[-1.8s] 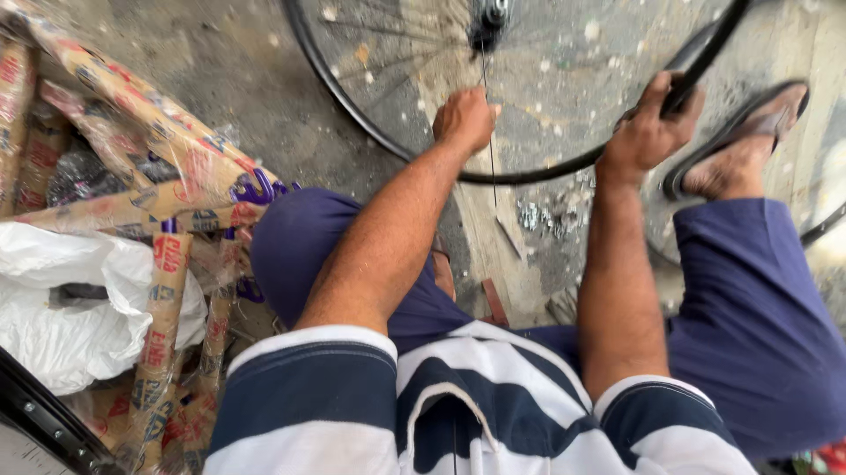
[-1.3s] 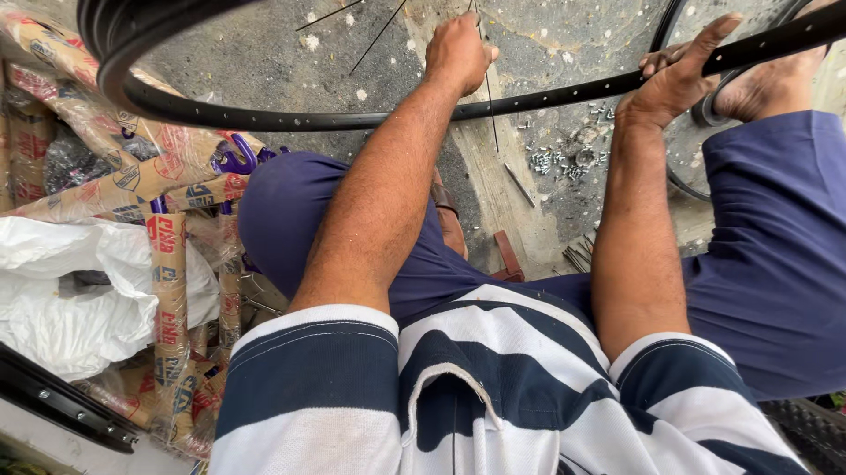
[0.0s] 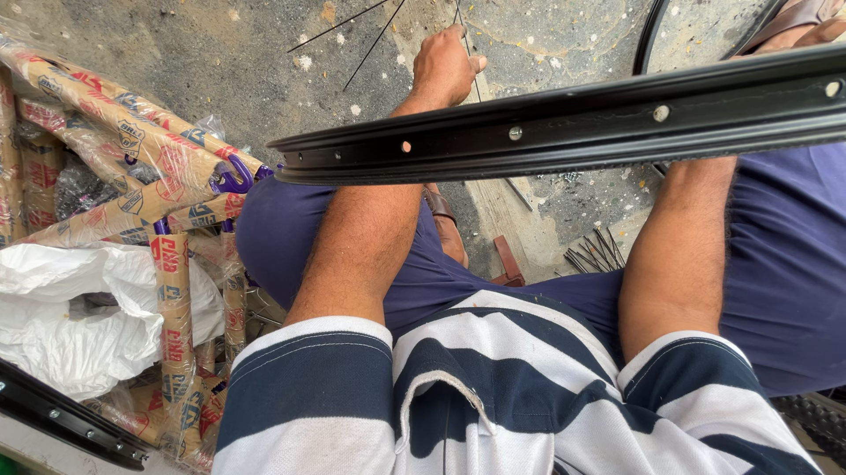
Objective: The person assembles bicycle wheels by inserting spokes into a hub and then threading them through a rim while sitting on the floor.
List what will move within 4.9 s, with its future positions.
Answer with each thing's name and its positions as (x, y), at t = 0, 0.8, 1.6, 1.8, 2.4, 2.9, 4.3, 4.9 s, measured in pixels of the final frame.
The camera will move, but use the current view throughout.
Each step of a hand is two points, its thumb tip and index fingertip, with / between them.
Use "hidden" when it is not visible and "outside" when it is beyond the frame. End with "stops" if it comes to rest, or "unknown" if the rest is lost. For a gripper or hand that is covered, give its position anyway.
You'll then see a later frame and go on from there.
black bicycle wheel rim: (568, 129) (571, 119) (565, 101) (563, 95) (517, 57) hidden (486, 72) (487, 73)
black wheel hub with spokes: (443, 5) (445, 6) (448, 4) (447, 5) (448, 12) hidden (473, 43) (477, 47)
left hand: (490, 62)/(462, 26) (494, 58)/(464, 24) (493, 58)/(463, 24) (491, 59)/(464, 25) (492, 65)/(462, 24) (505, 62)/(485, 43) (507, 76)/(490, 52) (514, 80)/(493, 51)
right hand: (788, 30)/(763, 32) (789, 18)/(764, 26) outside/(798, 11) outside/(799, 10) (803, 3)/(764, 18) unknown

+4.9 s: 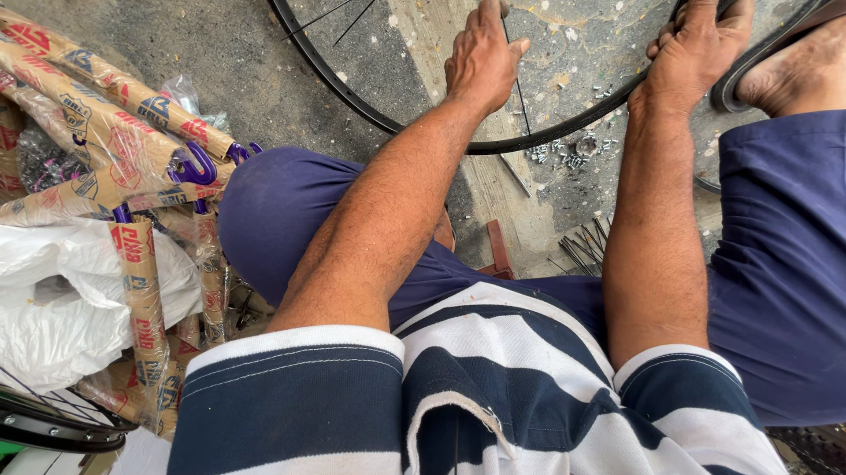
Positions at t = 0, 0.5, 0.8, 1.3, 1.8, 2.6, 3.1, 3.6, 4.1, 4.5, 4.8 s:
black bicycle wheel rim: (492, 37) (492, 37) (491, 36) (444, 13) outside outside outside outside outside stops
black wheel hub with spokes: (482, 4) (484, 3) (486, 2) outside outside outside outside outside outside outside outside
handful of silver spoke nipples: hidden hidden hidden hidden hidden (560, 124) (570, 130) (580, 126) (617, 95) stops
left hand: (522, 46)/(500, 9) (518, 43)/(507, 8) (520, 39)/(510, 6) (544, 47)/outside (492, 50)/(551, 3) (512, 19)/outside (519, 7)/outside (508, 8)/outside (489, 17)/outside (484, 24)/outside (482, 26)/outside

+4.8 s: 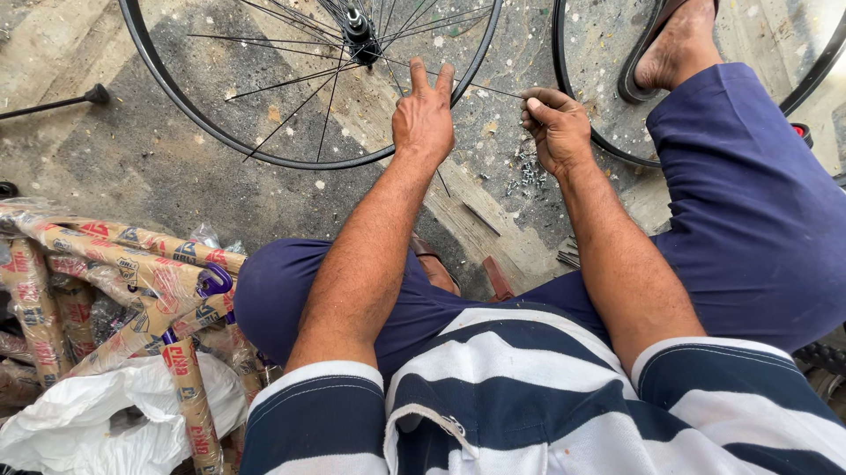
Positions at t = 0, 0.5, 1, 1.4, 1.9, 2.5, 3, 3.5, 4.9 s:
black bicycle wheel rim: (312, 33) (313, 24) (315, 22) (315, 19) (317, 20) (316, 26) (312, 19) (329, 14) (330, 52)
handful of silver spoke nipples: (539, 121) (531, 118) (531, 121) (527, 113) hidden hidden hidden hidden (544, 154)
left hand: (414, 115)/(443, 58) (418, 111)/(442, 60) (418, 109)/(441, 59) (420, 110)/(441, 60) (423, 106)/(442, 58) (422, 110)/(445, 58) (418, 118)/(440, 59) (470, 131)/(440, 87) (490, 110)/(452, 76)
right hand: (531, 98)/(529, 96) (526, 89)/(523, 88) (521, 90)/(520, 95) (526, 71)/(524, 95) (531, 68)/(530, 97) (533, 64)/(526, 95) (527, 72)/(523, 92) (556, 13)/(547, 49) (525, 143)/(526, 140)

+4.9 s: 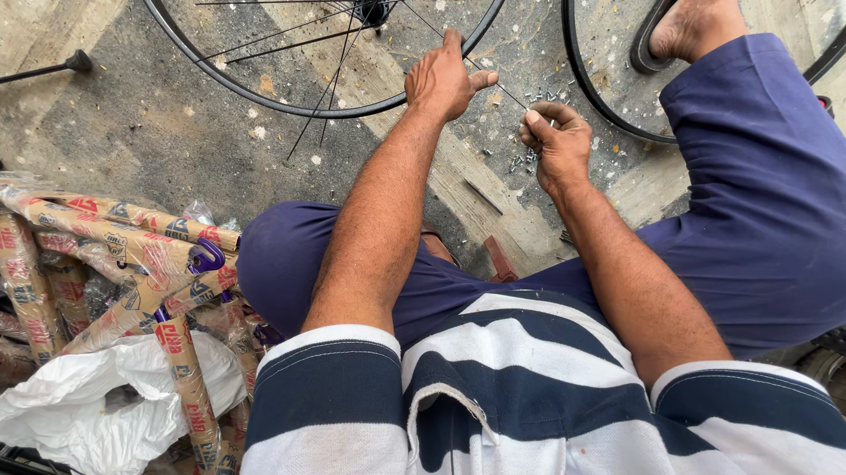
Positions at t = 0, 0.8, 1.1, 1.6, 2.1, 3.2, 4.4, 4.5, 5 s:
black bicycle wheel rim: (325, 13) (327, 19) (323, 8) outside outside (389, 53) (402, 50) stops
black wheel hub with spokes: (373, 8) (374, 11) (372, 4) outside outside outside (385, 18) (385, 19) (398, 16)
handful of silver spoke nipples: (551, 125) hidden hidden (523, 109) hidden hidden hidden hidden (650, 93)
left hand: (495, 78)/(455, 42) (496, 79)/(455, 44) (496, 79)/(455, 44) (502, 77)/(472, 56) (342, 16)/(324, 5) (465, 133)/(466, 132) (525, 101)/(531, 104) (539, 99)/(543, 104) (550, 77)/(546, 79)
right hand: (531, 113)/(532, 110) (536, 97)/(532, 124) (539, 96)/(533, 125) (523, 62)/(511, 87) (511, 85)/(521, 91) (524, 70)/(531, 70) outside outside (660, 66)/(655, 54)

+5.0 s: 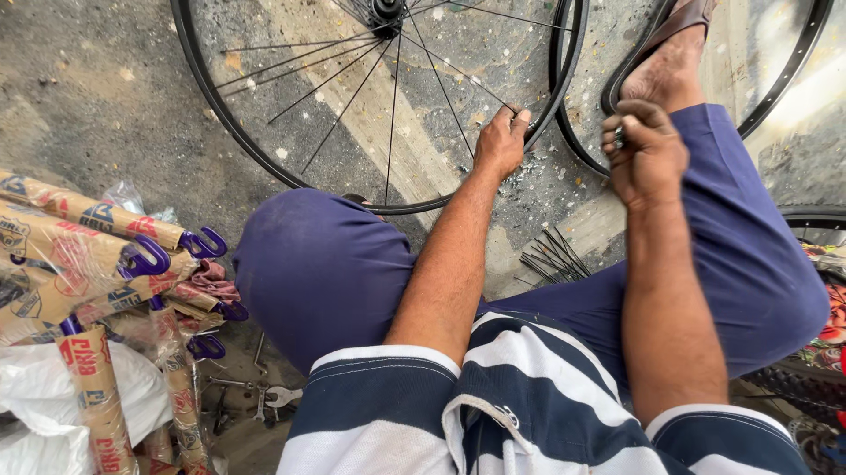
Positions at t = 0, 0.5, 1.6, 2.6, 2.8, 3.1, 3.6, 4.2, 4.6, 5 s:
black bicycle wheel rim: (381, 53) (375, 59) (370, 48) (372, 34) (370, 35) (370, 37) (374, 42) (390, 63) (395, 71) (401, 73)
black wheel hub with spokes: (386, 15) (388, 22) (380, 11) (374, 11) (374, 10) (374, 10) (364, 20) (384, 35) (397, 48) (403, 53)
handful of silver spoke nipples: (619, 137) (559, 141) (551, 144) (542, 139) (540, 132) (542, 132) (536, 143) (564, 121) (584, 137) (576, 139)
left hand: (529, 106)/(522, 107) (530, 108)/(522, 117) (532, 89)/(532, 97) (530, 97)/(528, 102) (528, 99)/(524, 106) (529, 99)/(526, 106) (520, 89)/(519, 101) (521, 131)/(517, 130) (537, 107)/(529, 113) (550, 105)/(544, 108)
right hand: (630, 114)/(628, 103) (564, 117)/(563, 121) (548, 124)/(548, 117) (550, 103)/(540, 119) (549, 99)/(539, 124) (552, 98)/(539, 124) (540, 111)/(529, 111) (570, 94)/(557, 86) (587, 120)/(586, 112) (580, 127)/(580, 122)

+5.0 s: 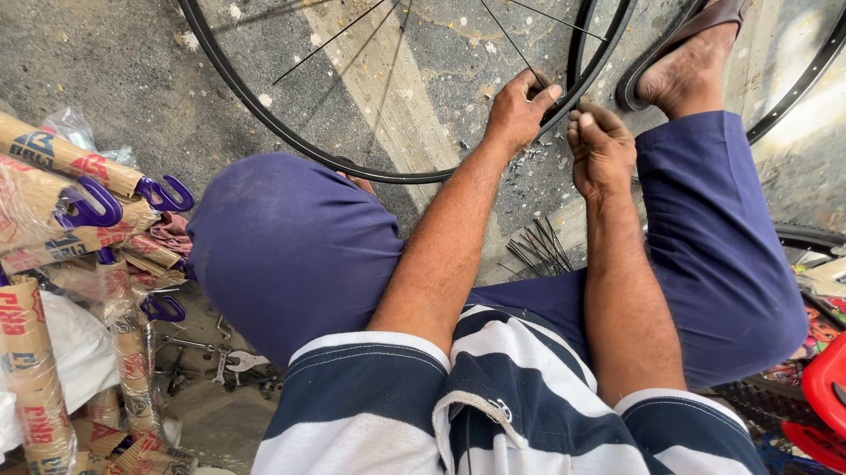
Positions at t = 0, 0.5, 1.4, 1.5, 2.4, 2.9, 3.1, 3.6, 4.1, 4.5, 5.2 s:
black bicycle wheel rim: (404, 26) outside outside (381, 2) outside outside outside outside outside outside outside
black wheel hub with spokes: (410, 3) outside outside outside outside outside outside outside outside outside outside
handful of silver spoke nipples: (580, 128) (566, 133) (555, 130) (549, 134) (549, 127) (548, 112) hidden hidden hidden hidden (576, 92)
left hand: (560, 87)/(552, 89) (554, 80)/(548, 85) (550, 78)/(543, 85) (552, 78)/(544, 84) (543, 76)/(536, 81) (498, 3)/(481, 13) outside outside outside outside (516, 85)/(513, 93)
right hand: (586, 115)/(587, 109) (565, 118)/(567, 110) (568, 99)/(556, 113) (564, 97)/(553, 113) (566, 89)/(552, 108) (558, 68)/(553, 70) (563, 62)/(559, 63) (556, 75)/(548, 73) (551, 71)/(538, 72) (551, 73)/(544, 73) (584, 73)/(581, 61)

